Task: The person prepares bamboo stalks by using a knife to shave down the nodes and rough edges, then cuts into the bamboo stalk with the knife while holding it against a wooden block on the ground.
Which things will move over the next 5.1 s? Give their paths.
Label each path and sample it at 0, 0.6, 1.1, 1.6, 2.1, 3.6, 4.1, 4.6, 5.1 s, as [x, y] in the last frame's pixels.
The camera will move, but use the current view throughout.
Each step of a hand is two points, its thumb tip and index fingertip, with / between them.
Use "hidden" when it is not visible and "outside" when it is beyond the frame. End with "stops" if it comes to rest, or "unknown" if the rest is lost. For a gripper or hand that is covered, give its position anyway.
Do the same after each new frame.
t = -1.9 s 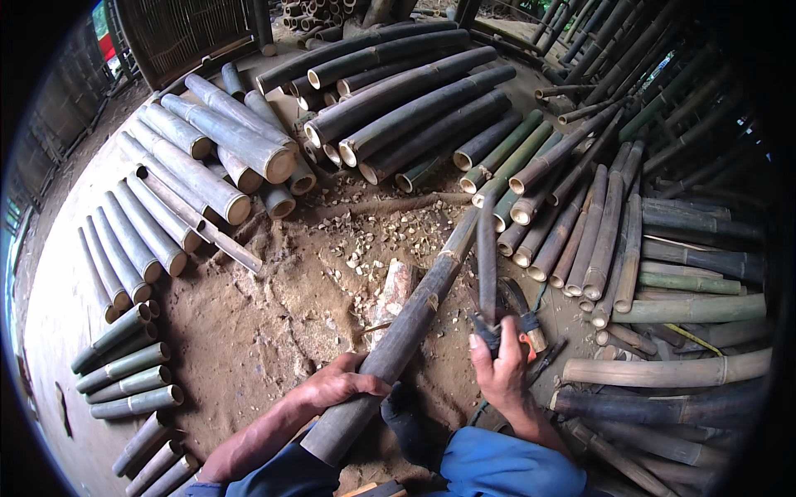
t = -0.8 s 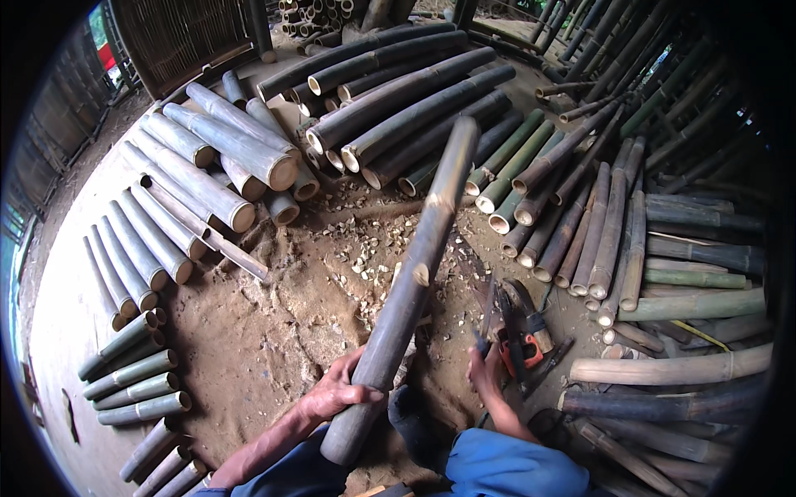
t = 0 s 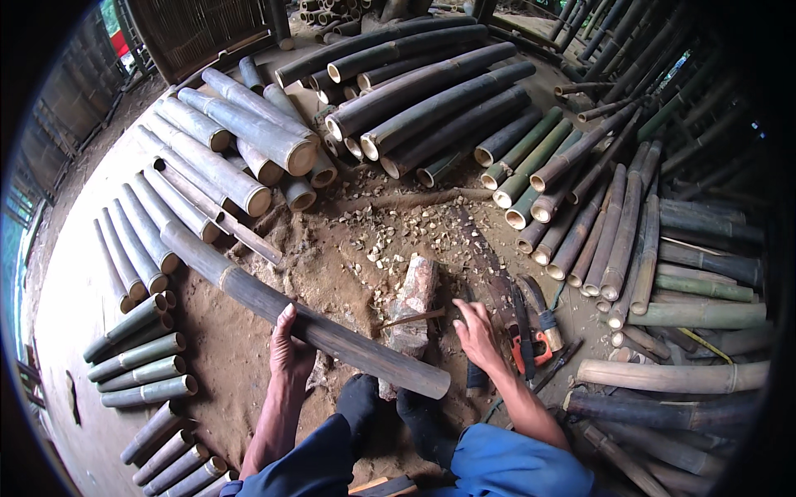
dark bamboo stalk: [298, 321] [317, 316] [317, 328] [315, 327] [320, 325] [280, 321] [286, 323] stops
long knife with dark handle: [475, 354] [475, 354] [475, 354] [467, 335] [480, 330] [310, 245] [333, 257] [338, 235] [335, 250]
thin bamboo stick: [413, 319] [509, 283] [516, 278] stops
left hand: [287, 309]/[293, 298] [302, 321]/[304, 317] [290, 325]/[301, 330] [308, 330]/[304, 327] [274, 326]/[290, 321] [309, 339]/[252, 307] [319, 341]/[261, 307] [326, 343]/[267, 308] [327, 342]/[266, 308]
right hand: [456, 323]/[458, 303] [513, 305]/[522, 296] [448, 352]/[453, 318] [466, 371]/[490, 353] [487, 361]/[502, 346] [387, 322]/[401, 279] [385, 318]/[388, 285] [387, 310]/[395, 279] [384, 315]/[389, 287]

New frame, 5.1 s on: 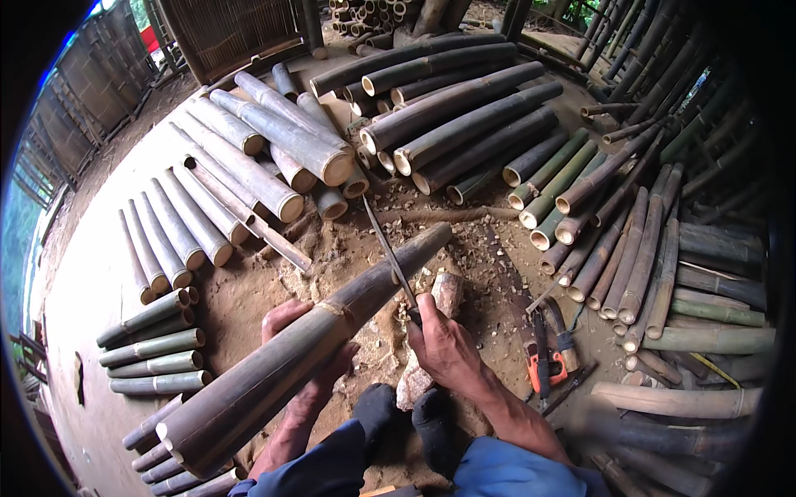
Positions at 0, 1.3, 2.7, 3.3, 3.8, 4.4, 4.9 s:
dark bamboo stalk: [326, 326] [343, 320] [354, 338] [365, 339] [343, 317] [330, 317] [333, 318]
long knife with dark handle: [396, 263] [551, 289] [502, 326] [513, 327] [525, 331] [458, 338] [446, 329]
left hand: [358, 348]/[302, 311] [265, 309]/[272, 310] [364, 343]/[349, 326] [370, 367]/[372, 311] [356, 325]/[363, 307] [347, 340]/[356, 315] [351, 336]/[355, 321]
right hand: [415, 327]/[422, 300] [535, 327]/[540, 315] [499, 361]/[502, 347] [502, 360]/[503, 356] [512, 364]/[518, 354] [478, 375]/[486, 351] [469, 369]/[482, 356]

